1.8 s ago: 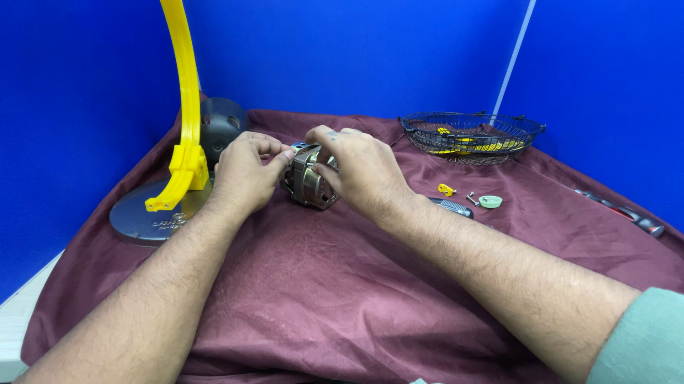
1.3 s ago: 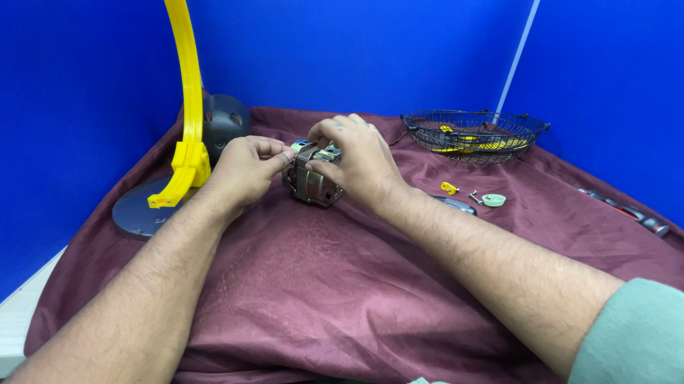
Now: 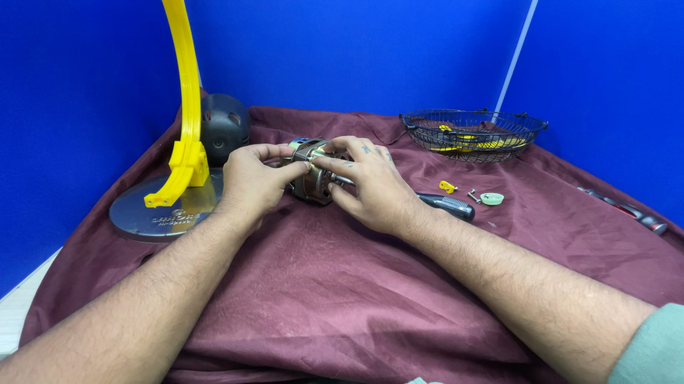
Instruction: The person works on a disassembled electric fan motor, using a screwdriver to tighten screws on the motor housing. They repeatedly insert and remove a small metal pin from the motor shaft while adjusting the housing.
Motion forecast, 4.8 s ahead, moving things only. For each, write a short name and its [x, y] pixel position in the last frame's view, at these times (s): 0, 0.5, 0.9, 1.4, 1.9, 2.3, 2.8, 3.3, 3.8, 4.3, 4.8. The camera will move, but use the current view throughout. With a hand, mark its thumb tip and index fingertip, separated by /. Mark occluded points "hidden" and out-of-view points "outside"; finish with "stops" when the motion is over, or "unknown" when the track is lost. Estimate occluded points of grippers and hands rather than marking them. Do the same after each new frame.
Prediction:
black-handled screwdriver: [429, 199] [429, 199] [422, 184] [398, 174] [389, 176] [390, 176] [390, 178] [390, 172] [384, 166] [386, 163] [389, 162]
right hand: [335, 189]/[315, 160] [373, 170]/[375, 153] [422, 191]/[431, 186] [418, 187]/[415, 170] [408, 190]/[406, 171] [410, 190]/[408, 170] [419, 199]/[419, 175] [421, 193]/[427, 162] [418, 189]/[429, 156] [422, 182]/[431, 156] [422, 180]/[433, 160]

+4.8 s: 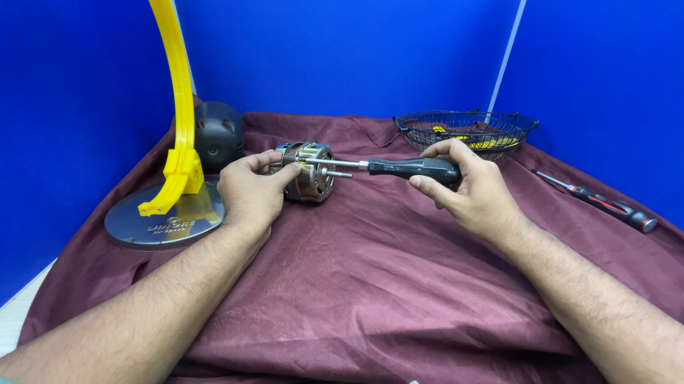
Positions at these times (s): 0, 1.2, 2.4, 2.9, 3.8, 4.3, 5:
black-handled screwdriver: [384, 166] [381, 181] [380, 179] [379, 179] [379, 180] [385, 176] [385, 181]
right hand: [416, 182]/[425, 162] [412, 194]/[420, 200] [405, 191]/[412, 185] [401, 200]/[411, 169] [411, 185]/[415, 193] [410, 185]/[416, 172] [423, 165]/[419, 193]

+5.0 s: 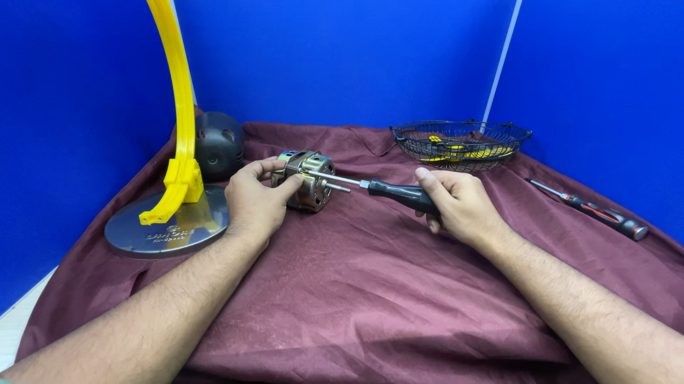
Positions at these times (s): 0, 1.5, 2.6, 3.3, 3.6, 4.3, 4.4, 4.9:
metal fan motor: [305, 180] [303, 182] [291, 155] [332, 186] [324, 187] stops
black-handled screwdriver: [382, 189] [400, 203] stops
long silver screw: hidden hidden hidden hidden hidden [459, 205] [457, 207] [448, 166]
left hand: [298, 179]/[284, 165] [312, 189]/[267, 147] [295, 164]/[255, 154] [343, 209]/[298, 166] [330, 211]/[286, 158] [338, 222]/[292, 167] [336, 220]/[293, 164] [330, 217]/[297, 165]
right hand: [419, 174]/[415, 202] [407, 207]/[423, 187] [409, 211]/[422, 188] [408, 213]/[420, 194] [449, 167]/[451, 165] [461, 212]/[470, 208] [459, 210]/[466, 208] [452, 170]/[455, 171]

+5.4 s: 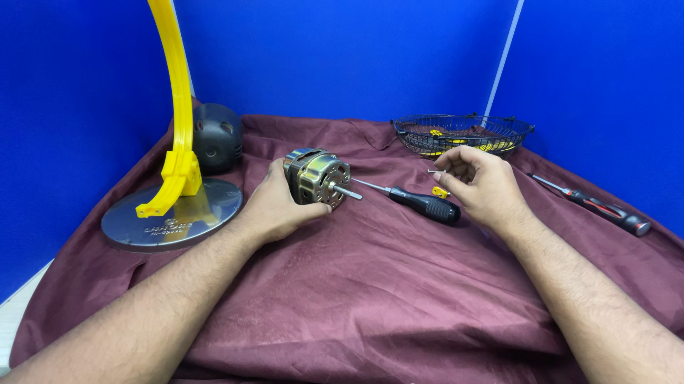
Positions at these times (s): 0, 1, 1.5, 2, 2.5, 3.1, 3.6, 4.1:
long silver screw: [435, 172] [388, 181] [359, 187] [351, 185] [357, 185] [355, 179] [356, 184] [356, 177]
left hand: [327, 211]/[287, 159] [337, 177]/[331, 168] [352, 191]/[352, 179] [350, 184]/[337, 188] [351, 189]/[345, 180] [352, 188]/[347, 175] [342, 180]/[331, 190] [284, 157]/[283, 157]
right hand: [435, 176]/[438, 168] [380, 174]/[370, 156] [365, 190]/[358, 172] [355, 194]/[352, 176] [362, 192]/[356, 172] [366, 183]/[358, 176] [362, 194]/[359, 183] [364, 182]/[364, 176]

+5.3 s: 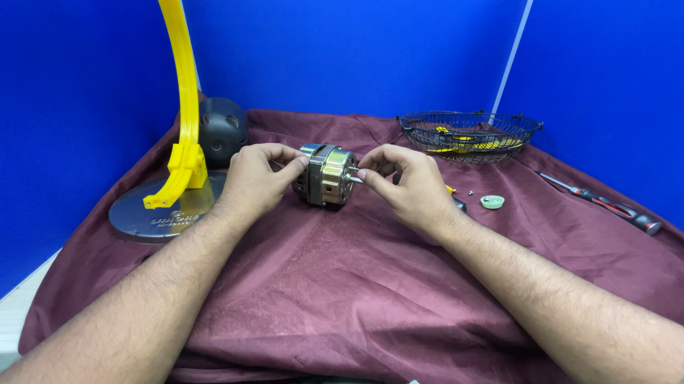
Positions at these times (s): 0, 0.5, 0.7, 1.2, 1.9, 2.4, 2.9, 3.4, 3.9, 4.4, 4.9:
right hand: [362, 174]/[363, 168] [342, 165]/[343, 160] [335, 165]/[337, 158] [330, 167]/[321, 157] [332, 165]/[327, 159] [335, 182]/[328, 158] [334, 185]/[325, 154] stops

